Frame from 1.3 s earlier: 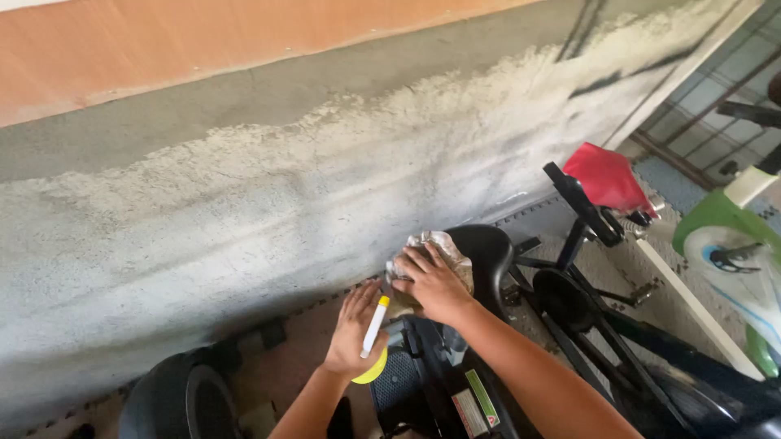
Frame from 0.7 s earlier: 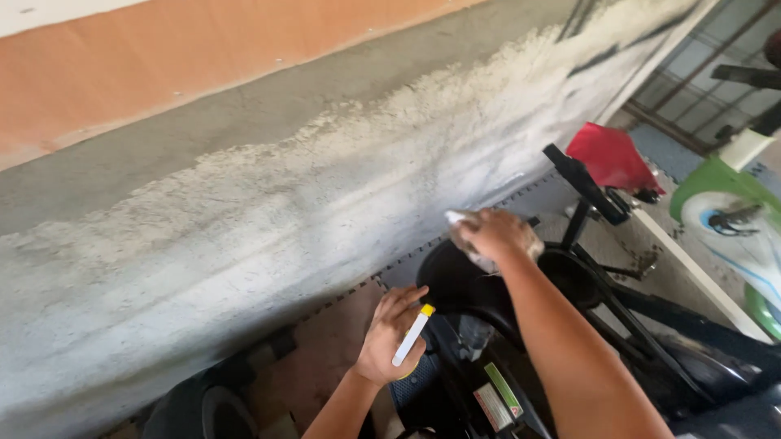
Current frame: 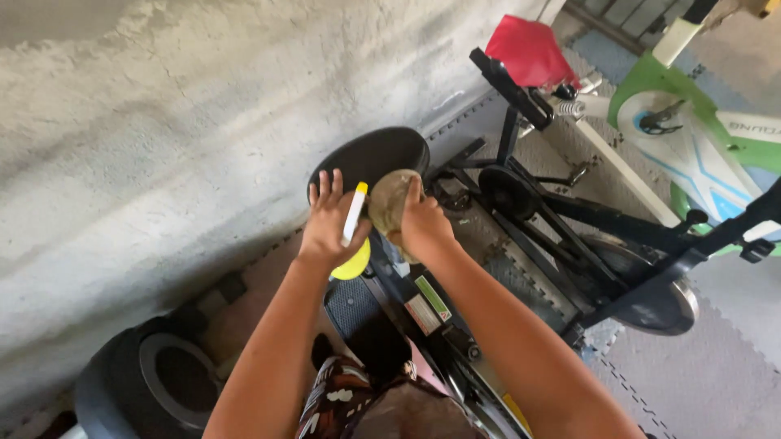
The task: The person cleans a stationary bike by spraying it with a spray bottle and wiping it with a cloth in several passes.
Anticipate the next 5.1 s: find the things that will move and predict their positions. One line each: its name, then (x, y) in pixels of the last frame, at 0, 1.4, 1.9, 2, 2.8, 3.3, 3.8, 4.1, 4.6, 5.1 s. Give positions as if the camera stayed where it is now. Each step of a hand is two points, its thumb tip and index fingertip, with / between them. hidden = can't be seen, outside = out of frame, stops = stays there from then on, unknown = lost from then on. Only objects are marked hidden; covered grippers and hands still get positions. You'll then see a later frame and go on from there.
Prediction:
yellow spray bottle with white trigger head: (351, 240) (354, 252) (354, 253) (354, 251) (356, 256) (364, 251) (372, 244) (380, 239) stops
dirty beige cleaning cloth: (394, 205) (396, 210) (396, 210) (399, 207) (397, 210) (403, 210) (403, 215) (418, 212) (398, 164) (428, 233)
left hand: (364, 224)/(360, 192) (369, 238)/(352, 188) (370, 240)/(352, 189) (371, 236)/(353, 186) (374, 246)/(353, 191) (380, 235)/(356, 187) (382, 225)/(356, 188) (391, 219)/(374, 190) (389, 222)/(377, 191) (386, 217)/(370, 190)
right hand: (388, 239)/(420, 176) (387, 249)/(426, 184) (390, 242)/(426, 187) (404, 231)/(429, 185) (389, 249)/(425, 189) (394, 246)/(426, 185) (401, 239)/(425, 176) (428, 232)/(418, 181) (383, 185)/(366, 152) (429, 246)/(411, 220)

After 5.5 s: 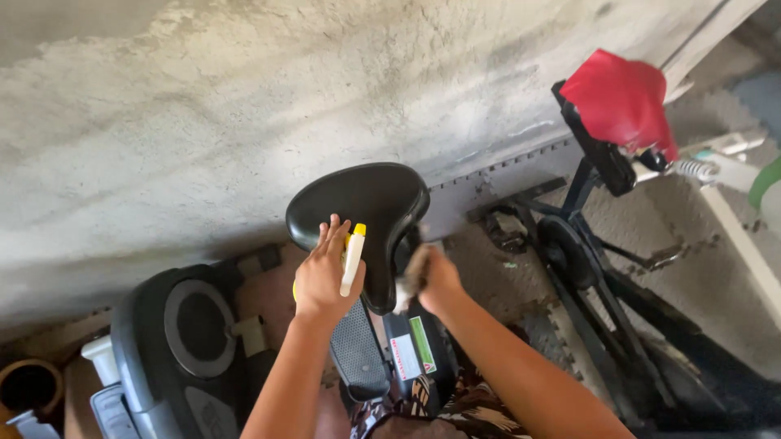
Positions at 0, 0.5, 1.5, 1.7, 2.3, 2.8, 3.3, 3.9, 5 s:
yellow spray bottle with white trigger head: (337, 274) (349, 269) (345, 273) (343, 272) (341, 271) (342, 283) (337, 280) (331, 285) (301, 355)
dirty beige cleaning cloth: (414, 276) (414, 280) (415, 288) (417, 287) (462, 307) (416, 289) (414, 291) (409, 277) (330, 202)
left hand: (356, 261)/(345, 222) (366, 256)/(349, 217) (380, 262)/(351, 221) (379, 257)/(349, 218) (364, 257)/(348, 215) (375, 262)/(346, 228) (371, 261)/(341, 227) (366, 262)/(337, 228) (304, 332)/(291, 303)
right hand: (432, 248)/(418, 250) (399, 257)/(390, 250) (413, 275)/(396, 287) (406, 260)/(388, 274) (467, 291)/(450, 306) (408, 304)/(408, 296) (408, 299)/(403, 294) (399, 281)/(389, 283) (304, 217)/(290, 178)

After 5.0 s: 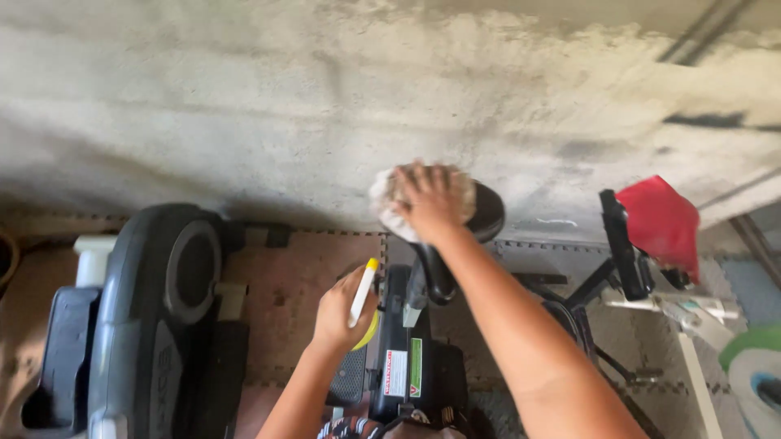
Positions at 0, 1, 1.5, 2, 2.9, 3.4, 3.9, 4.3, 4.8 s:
yellow spray bottle with white trigger head: (360, 312) (514, 315) (604, 296) (663, 255) (626, 262) (624, 242) (638, 231) (611, 229) (618, 223)
dirty beige cleaning cloth: (421, 199) (556, 324) (698, 297) (679, 218) (686, 220) (687, 219) (685, 217) (693, 213) (664, 202)
left hand: (370, 294)/(369, 264) (540, 302)/(545, 291) (624, 287)/(634, 267) (668, 243)/(665, 228) (642, 246)/(634, 237) (635, 235)/(631, 214) (652, 228)/(654, 204) (630, 239)/(648, 221) (640, 236)/(661, 221)
right hand: (394, 202)/(397, 166) (556, 341)/(564, 322) (679, 323)/(715, 304) (660, 243)/(672, 212) (670, 234)/(693, 217) (669, 233)/(692, 214) (669, 236)/(693, 214) (674, 226)/(700, 202) (652, 198)/(664, 189)

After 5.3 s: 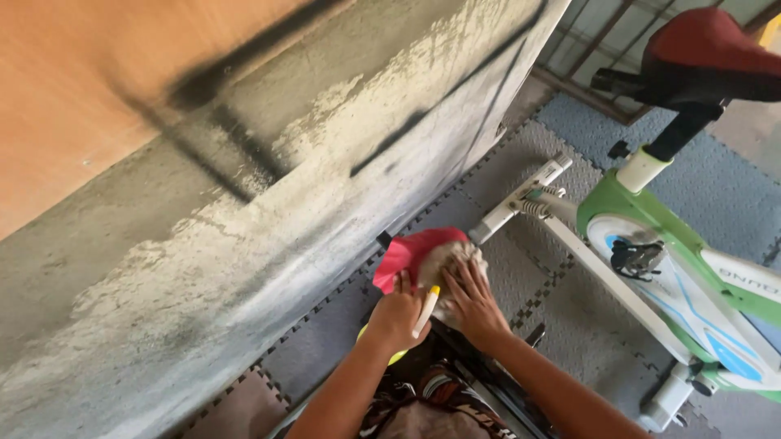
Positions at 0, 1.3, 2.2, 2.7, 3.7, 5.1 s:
yellow spray bottle with white trigger head: (402, 329) (415, 334) (411, 332) (409, 331) (396, 348) (393, 394)
dirty beige cleaning cloth: (450, 276) (472, 308) (468, 309) (455, 275) (466, 319) (392, 270)
loose red seat cover: (421, 261) (421, 261) (421, 261) (421, 261) (421, 261) (448, 253)
left hand: (427, 324)/(419, 285) (431, 313)/(412, 285) (430, 312)/(415, 281) (425, 312)/(410, 286) (399, 323)/(397, 306) (395, 373)/(385, 349)
right hand: (448, 301)/(446, 269) (482, 329)/(466, 306) (471, 327)/(477, 287) (442, 297)/(442, 250) (478, 335)/(466, 304) (379, 285)/(381, 264)

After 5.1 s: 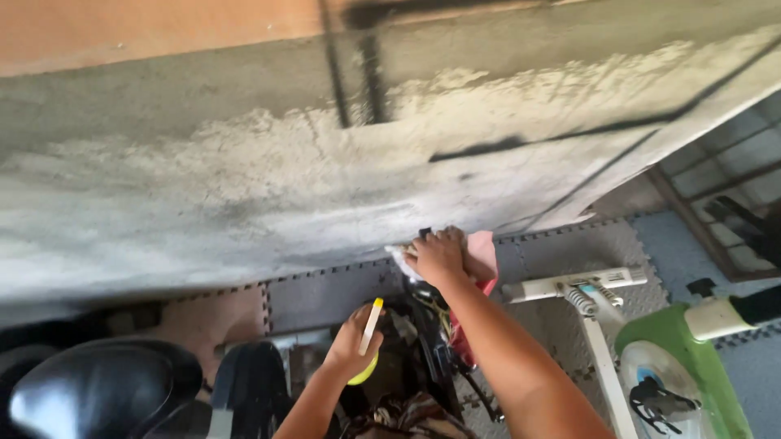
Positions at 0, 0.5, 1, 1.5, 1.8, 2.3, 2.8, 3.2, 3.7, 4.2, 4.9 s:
yellow spray bottle with white trigger head: (365, 349) (385, 335) (394, 330) (358, 362) (368, 359) (390, 353) (384, 381) (381, 403) (388, 408) (398, 393) (396, 382)
dirty beige cleaning cloth: (422, 254) (439, 310) (442, 277) (418, 256) (403, 264) (446, 326) (457, 324) (454, 330) (461, 344) (466, 350) (459, 319)
loose red seat cover: (478, 268) (474, 283) (490, 276) (481, 250) (484, 272) (473, 278) (501, 283) (498, 285) (499, 278) (494, 286) (479, 270)
left hand: (376, 334)/(380, 310) (405, 321)/(407, 298) (416, 312)/(405, 296) (368, 346)/(363, 327) (379, 344)/(368, 320) (400, 342)/(393, 311) (397, 372)/(399, 344) (397, 393)/(404, 369) (406, 398)/(414, 377) (415, 384)/(424, 362) (410, 370)/(424, 351)
right hand: (404, 259)/(416, 245) (453, 324)/(445, 319) (435, 299)/(436, 275) (405, 258)/(422, 256) (399, 289)/(414, 283) (468, 351)/(444, 331) (465, 361)/(456, 329) (447, 354)/(439, 316) (460, 371)/(451, 344) (465, 367)/(457, 345) (461, 346)/(483, 305)

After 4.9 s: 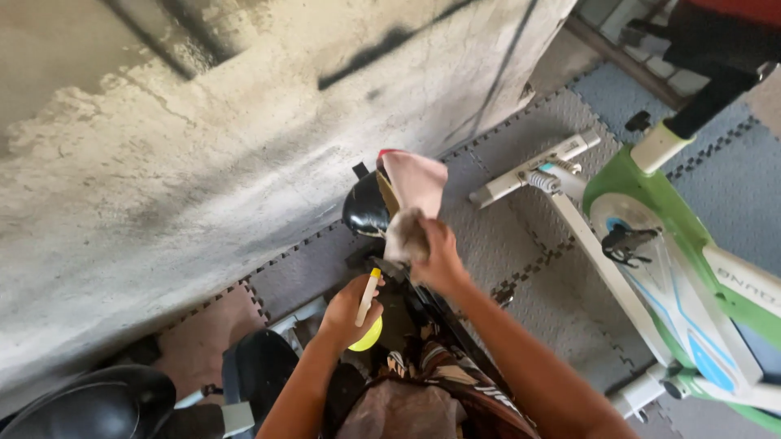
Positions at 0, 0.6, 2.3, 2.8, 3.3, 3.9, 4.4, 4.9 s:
yellow spray bottle with white trigger head: (364, 318) (350, 348) hidden hidden hidden (380, 336) (360, 346) (364, 342)
dirty beige cleaning cloth: (406, 238) (337, 289) (406, 254) (415, 275) (426, 293) (441, 318) (423, 272) (448, 323)
loose red seat cover: (415, 185) (389, 203) stops
left hand: (374, 302)/(381, 280) (363, 331)/(357, 323) (395, 277)/(414, 293) unknown
right hand: (418, 263)/(422, 216) (357, 312)/(331, 274) (407, 260)/(401, 251) (413, 290)/(417, 277) (430, 309)/(415, 293) (444, 334)/(431, 307) (417, 287)/(408, 271) (450, 342)/(440, 319)

